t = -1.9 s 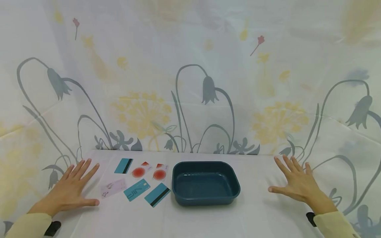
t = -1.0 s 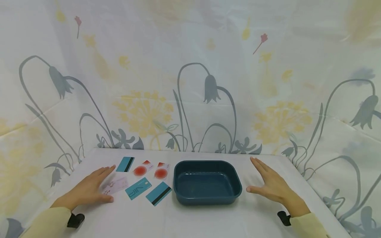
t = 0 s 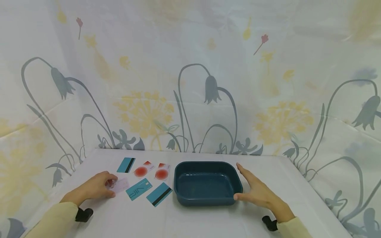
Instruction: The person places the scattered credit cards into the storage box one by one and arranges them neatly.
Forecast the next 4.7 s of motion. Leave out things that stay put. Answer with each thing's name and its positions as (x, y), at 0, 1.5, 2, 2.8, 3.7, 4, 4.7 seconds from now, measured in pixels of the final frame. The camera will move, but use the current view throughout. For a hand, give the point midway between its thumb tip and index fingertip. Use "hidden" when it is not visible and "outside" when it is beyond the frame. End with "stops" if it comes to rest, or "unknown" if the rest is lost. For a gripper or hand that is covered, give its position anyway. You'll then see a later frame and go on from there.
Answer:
pale pink floral card: (119, 186) (119, 187) (119, 187) (118, 187) (126, 180) (136, 176) (159, 169)
left hand: (119, 187) (118, 188) (119, 187) (120, 188) (129, 180) (138, 177) (160, 170)

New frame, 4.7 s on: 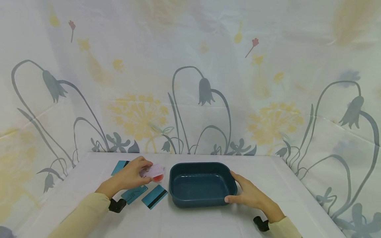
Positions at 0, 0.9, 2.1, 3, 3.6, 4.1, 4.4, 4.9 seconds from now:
pale pink floral card: (154, 171) (183, 170) (208, 174) (214, 181) (215, 182) (215, 182) (213, 183) (211, 183)
left hand: (155, 172) (184, 171) (208, 175) (212, 183) (211, 185) (212, 185) (213, 179) (204, 171)

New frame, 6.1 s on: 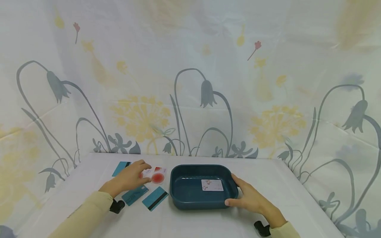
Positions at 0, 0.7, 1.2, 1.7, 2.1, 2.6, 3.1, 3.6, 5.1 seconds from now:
left hand: (153, 174) (134, 173) (130, 172) (129, 173) (128, 173) (128, 173) (125, 173) (121, 171) (118, 173)

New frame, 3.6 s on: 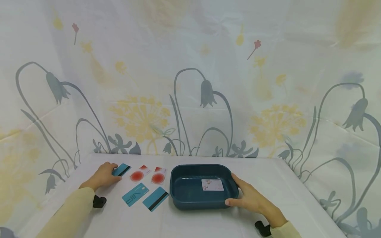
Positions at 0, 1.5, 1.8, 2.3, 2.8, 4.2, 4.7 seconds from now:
teal card with black stripe: (121, 171) (121, 172) (121, 172) (121, 172) (121, 173) (138, 168) (152, 166)
left hand: (122, 172) (118, 174) (118, 174) (120, 174) (120, 175) (138, 169) (152, 167)

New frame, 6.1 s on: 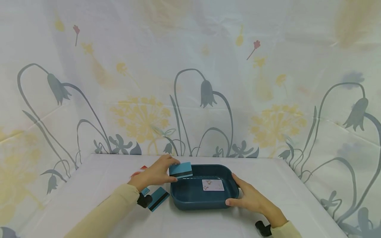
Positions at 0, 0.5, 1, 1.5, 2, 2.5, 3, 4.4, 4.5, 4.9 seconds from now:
teal card with black stripe: (181, 171) (188, 174) (192, 178) (194, 182) (195, 184) (194, 185) stops
left hand: (180, 171) (188, 174) (192, 178) (194, 182) (194, 184) (193, 185) (193, 185) (180, 177) (177, 177) (159, 174)

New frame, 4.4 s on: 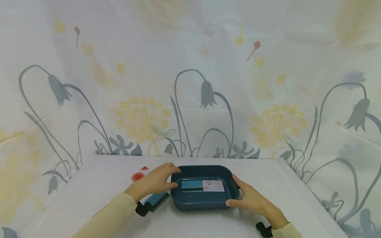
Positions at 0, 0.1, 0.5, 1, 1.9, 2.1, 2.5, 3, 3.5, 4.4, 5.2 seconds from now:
left hand: (181, 178) (177, 178) (160, 175) (147, 175) (144, 175) (143, 175) (144, 175) (142, 175) (141, 175) (142, 175) (140, 172)

